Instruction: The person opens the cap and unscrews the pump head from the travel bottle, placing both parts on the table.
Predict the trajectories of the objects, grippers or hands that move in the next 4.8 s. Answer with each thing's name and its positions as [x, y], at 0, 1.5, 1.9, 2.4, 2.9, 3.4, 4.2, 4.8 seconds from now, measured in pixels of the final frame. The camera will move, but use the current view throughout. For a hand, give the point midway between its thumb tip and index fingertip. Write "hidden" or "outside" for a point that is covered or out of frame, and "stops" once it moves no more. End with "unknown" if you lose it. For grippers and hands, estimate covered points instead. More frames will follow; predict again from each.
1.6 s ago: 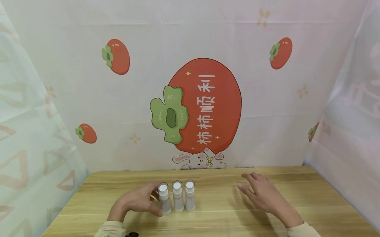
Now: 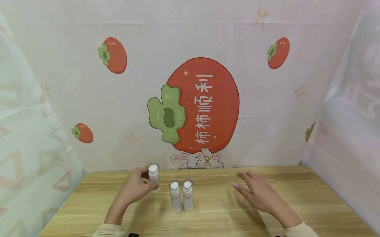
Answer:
clear travel bottle: [155, 184] [170, 172] [185, 174] [196, 184] [200, 185] [200, 187] stops
clear plastic cap: [153, 169] [185, 163] [203, 170] [215, 184] [221, 183] stops
white pump head: [153, 172] [182, 165] [199, 172] [211, 184] [216, 183] [217, 183] [216, 187] [214, 185]
left hand: [155, 181] [173, 171] [187, 176] [197, 185] [205, 189] [207, 190] [205, 195] [205, 193]
right hand: [232, 181] [210, 179] [206, 181] [203, 187] [207, 186] stops

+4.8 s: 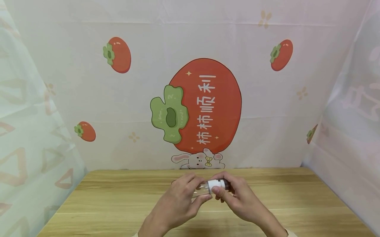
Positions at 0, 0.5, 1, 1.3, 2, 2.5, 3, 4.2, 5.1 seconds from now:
clear travel bottle: [200, 190] [197, 189] [193, 188] [191, 186] [189, 185] [190, 185] stops
clear plastic cap: [221, 186] [223, 185] [227, 181] [233, 176] [254, 173] [259, 175] [260, 178] [257, 186] [257, 186]
white pump head: [216, 186] [214, 186] [209, 183] [207, 182] [205, 180] [205, 181] [206, 182] stops
left hand: [206, 193] [204, 193] [199, 191] [196, 190] stops
right hand: [209, 189] [210, 188] [216, 184] [223, 179] [237, 174] [244, 176] [251, 182] [252, 189] [251, 191]

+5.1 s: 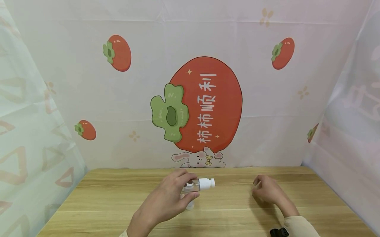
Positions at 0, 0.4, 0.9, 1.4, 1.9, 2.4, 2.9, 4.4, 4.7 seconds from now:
clear travel bottle: [191, 187] [191, 187] [191, 187] [190, 187] [190, 187] [191, 188] [192, 188] [195, 189] [197, 191]
white pump head: [207, 184] [207, 184] [207, 184] [206, 184] [206, 184] [207, 185] [208, 185] [211, 187] [214, 189]
left hand: [195, 189] [195, 190] [195, 191] [195, 190] [195, 191] [196, 191] [197, 192] [200, 193] [202, 195]
right hand: [252, 190] [252, 190] [252, 190] [252, 188] [251, 183] [247, 179] [239, 179] [212, 193] [209, 195]

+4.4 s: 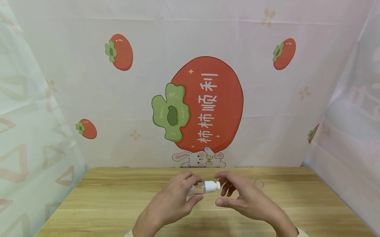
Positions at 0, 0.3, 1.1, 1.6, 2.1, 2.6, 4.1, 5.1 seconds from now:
white pump head: [212, 186] [214, 189] [218, 189] [218, 189] [219, 189] stops

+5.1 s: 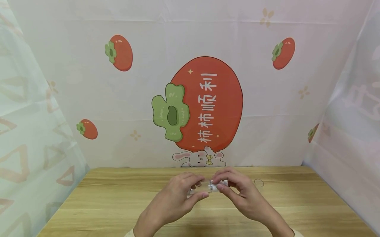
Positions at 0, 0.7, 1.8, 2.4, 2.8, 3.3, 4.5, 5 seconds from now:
white pump head: [219, 185] [219, 184] [219, 184] [219, 184] [220, 184] [223, 183] [235, 177] [241, 170]
right hand: [212, 187] [212, 186] [212, 185] [212, 187] [212, 187] [214, 186] [226, 178] [235, 172]

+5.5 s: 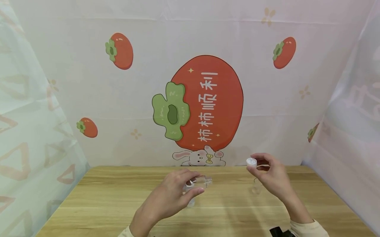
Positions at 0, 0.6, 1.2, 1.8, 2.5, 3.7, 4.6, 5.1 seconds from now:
clear travel bottle: [197, 182] [195, 182] [187, 174] [184, 172] [183, 172] [178, 167] [152, 158] [147, 161]
white pump head: [252, 163] [264, 166] [270, 171] [270, 180] [267, 186] [266, 187] [264, 190] [264, 190]
left hand: [200, 186] [199, 184] [193, 178] [189, 176] [188, 176] [182, 168] [154, 157] [148, 161]
right hand: [247, 163] [259, 167] [265, 171] [266, 181] [264, 186] [263, 187] [260, 174] [252, 174]

